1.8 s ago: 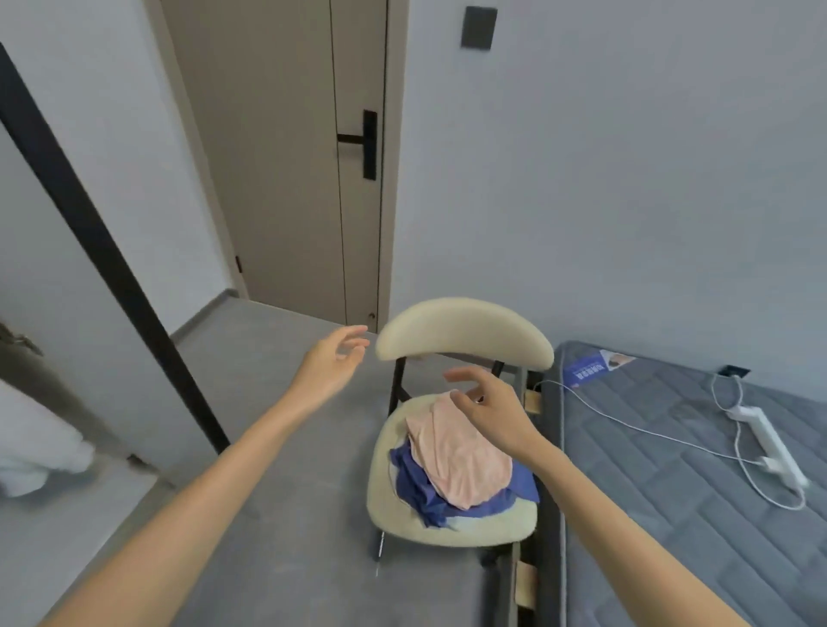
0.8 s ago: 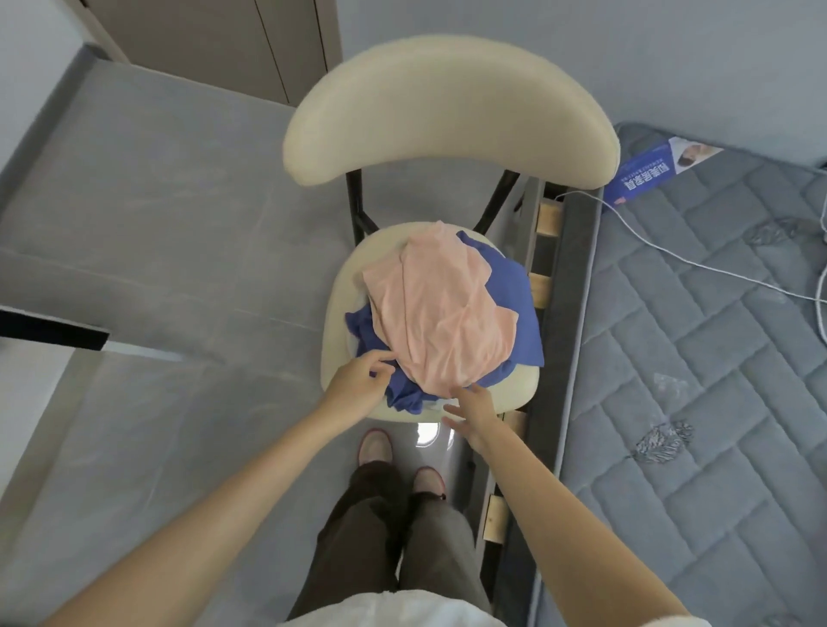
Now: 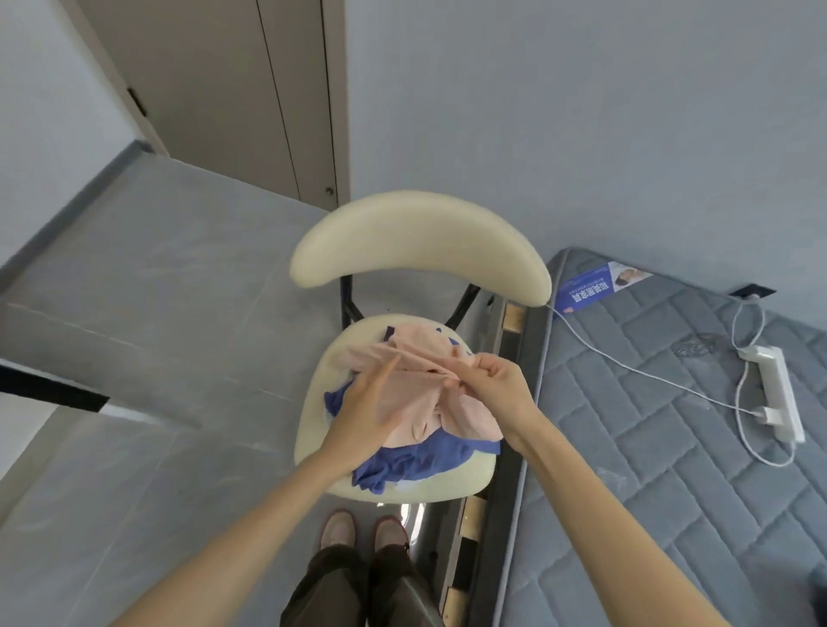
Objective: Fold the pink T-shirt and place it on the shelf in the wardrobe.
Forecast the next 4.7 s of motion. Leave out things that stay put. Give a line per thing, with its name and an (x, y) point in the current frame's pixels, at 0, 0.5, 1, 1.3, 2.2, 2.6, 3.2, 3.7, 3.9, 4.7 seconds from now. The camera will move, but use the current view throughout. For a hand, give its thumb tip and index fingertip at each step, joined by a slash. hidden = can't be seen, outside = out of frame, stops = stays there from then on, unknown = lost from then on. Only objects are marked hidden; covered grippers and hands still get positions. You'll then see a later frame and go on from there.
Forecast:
pink T-shirt: (421, 388) (444, 324) (399, 271) (409, 234) (465, 279) (376, 293) (436, 218) (483, 261) (484, 307) (730, 425)
left hand: (406, 408)/(396, 353) (446, 250)/(414, 287) outside/(441, 76) outside/(271, 14) (371, 77)/(399, 89) outside outside outside (330, 39)/(355, 10) (792, 273)/(824, 268)
right hand: (446, 361)/(458, 387) (592, 145)/(597, 171) (440, 280)/(421, 273) (615, 153)/(601, 175) outside (544, 75)/(537, 41) (402, 220)/(412, 211) (541, 227)/(608, 240) (605, 360)/(640, 341) outside

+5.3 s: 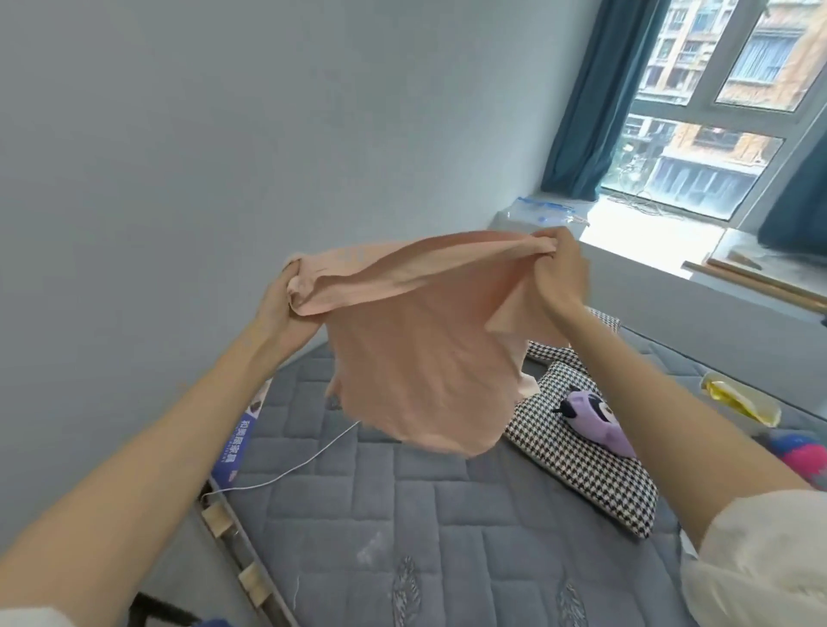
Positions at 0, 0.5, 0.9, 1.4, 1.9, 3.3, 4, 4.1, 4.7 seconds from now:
pink T-shirt: (426, 339) (428, 461) (415, 524) (453, 589) outside outside (444, 606) (446, 602) (479, 608)
left hand: (310, 262)/(320, 273) (321, 466)/(329, 471) (321, 570)/(314, 584) outside outside outside (372, 589)/(380, 576) (375, 594)/(383, 584) (438, 579)/(436, 571)
right hand: (553, 259)/(534, 237) (507, 491)/(514, 490) (528, 586)/(508, 571) outside outside (378, 550)/(378, 546) (372, 519)/(380, 516) (384, 523)/(392, 520) (459, 493)/(459, 487)

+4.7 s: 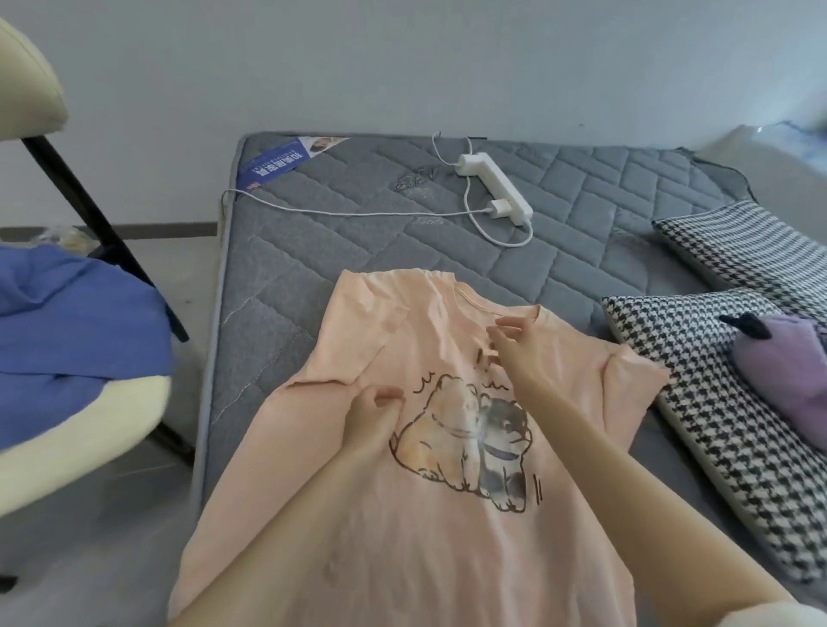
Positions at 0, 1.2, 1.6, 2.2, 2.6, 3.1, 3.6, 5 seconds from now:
left hand: (397, 399)/(401, 390) (501, 474)/(505, 417) (501, 476)/(506, 416) (494, 475)/(504, 416) (499, 466)/(500, 412) (502, 450)/(500, 409) (498, 454)/(497, 411) (450, 408)/(440, 349)
right hand: (492, 327)/(497, 323) (686, 412)/(702, 418) (689, 423)/(698, 431) (625, 396)/(637, 393) (636, 399)/(631, 378) (630, 370)/(631, 374) (605, 392)/(605, 391) (517, 329)/(520, 330)

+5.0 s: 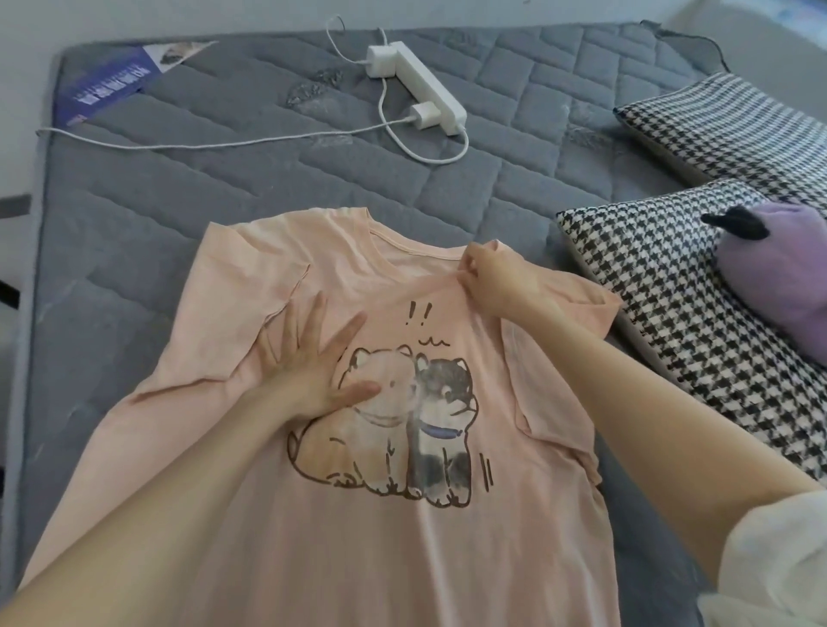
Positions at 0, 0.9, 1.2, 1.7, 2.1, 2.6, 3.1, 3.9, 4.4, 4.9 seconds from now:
pink T-shirt: (362, 452) (372, 443) (372, 445) (361, 463) (348, 437) (343, 530) outside outside outside outside
left hand: (380, 387)/(362, 311) (304, 263)/(287, 192) (306, 270)/(284, 234) (195, 221)/(223, 222) (164, 147)/(193, 163) (165, 296)/(198, 275) (48, 554)/(157, 494) outside (422, 477)/(435, 421) (411, 441)/(412, 391)
right hand: (462, 270)/(467, 271) (513, 309)/(538, 263) (500, 304)/(529, 279) (544, 248)/(550, 255) (578, 189)/(571, 198) (574, 310)/(584, 306) (525, 552)/(516, 546) (487, 587)/(482, 577) (533, 412)/(539, 446) (618, 436)/(615, 489)

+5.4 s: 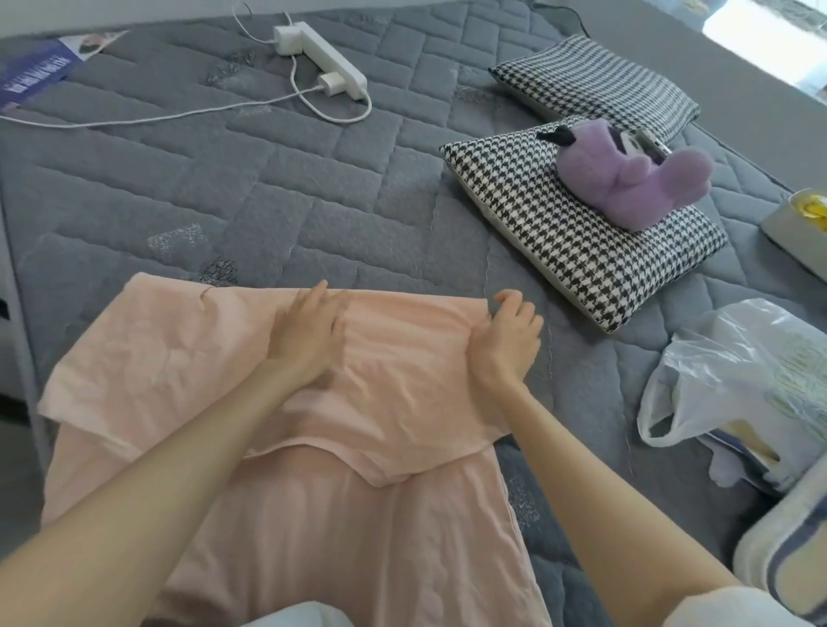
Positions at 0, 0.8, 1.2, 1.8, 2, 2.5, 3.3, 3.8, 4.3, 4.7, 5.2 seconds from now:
pink T-shirt: (291, 446) (290, 447) (244, 453) (306, 445) (306, 441) (297, 433) (301, 284) (307, 373) (326, 372) (317, 371) (317, 371)
left hand: (341, 313)/(347, 287) (83, 335)/(92, 342) (56, 339)/(59, 368) (153, 326)/(167, 269) (185, 329)/(206, 271) (102, 288)/(121, 252) (99, 134)/(117, 103) (95, 292)/(157, 245) (178, 463)/(201, 384) (261, 352)/(257, 301) (323, 303)/(300, 268)
right hand: (492, 318)/(498, 304) (176, 277)/(170, 288) (130, 270)/(142, 290) (309, 287)/(301, 281) (398, 328)/(409, 305) (428, 239)/(423, 241) (468, 117)/(457, 105) (477, 283)/(464, 278) (467, 411)/(458, 386) (336, 348)/(320, 308) (461, 287)/(470, 269)

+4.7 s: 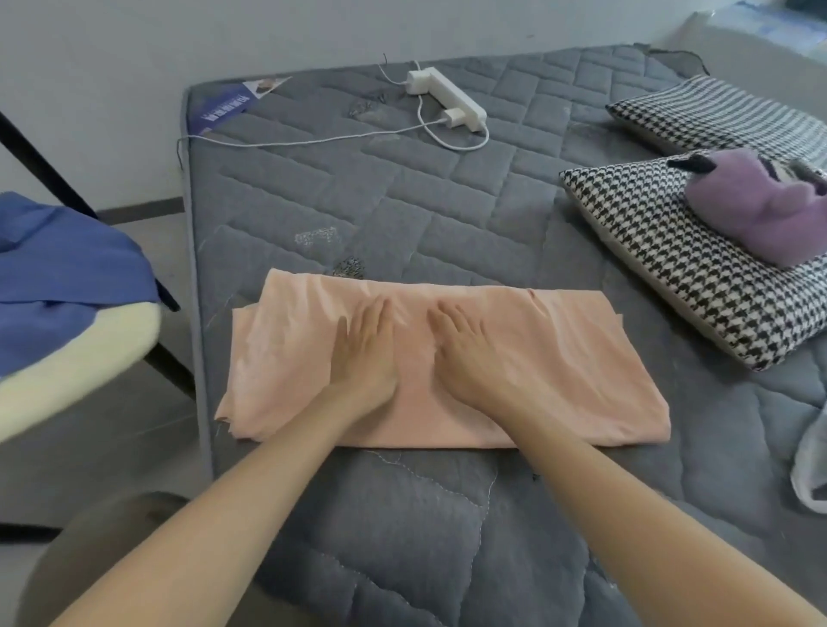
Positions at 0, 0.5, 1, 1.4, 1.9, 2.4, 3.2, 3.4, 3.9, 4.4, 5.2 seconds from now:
pink T-shirt: (433, 366) (433, 366) (432, 368) (435, 365) (435, 365) (435, 365) (366, 350) (382, 349) (392, 352) (382, 332) outside
left hand: (382, 339)/(384, 293) (440, 302)/(422, 268) (502, 314)/(497, 283) (457, 326)/(454, 293) (258, 309)/(249, 287) (263, 356)/(227, 358) (220, 323)/(203, 318) (238, 346)/(192, 341) (320, 363)/(312, 371) (290, 317)/(285, 328) outside
right hand: (450, 346)/(437, 307) (579, 303)/(587, 288) (631, 301)/(626, 307) (507, 322)/(506, 293) (355, 332)/(352, 297) (329, 291)/(327, 265) (317, 247)/(328, 256) (339, 260)/(361, 266) (349, 263)/(370, 273) (331, 222)/(351, 240) outside

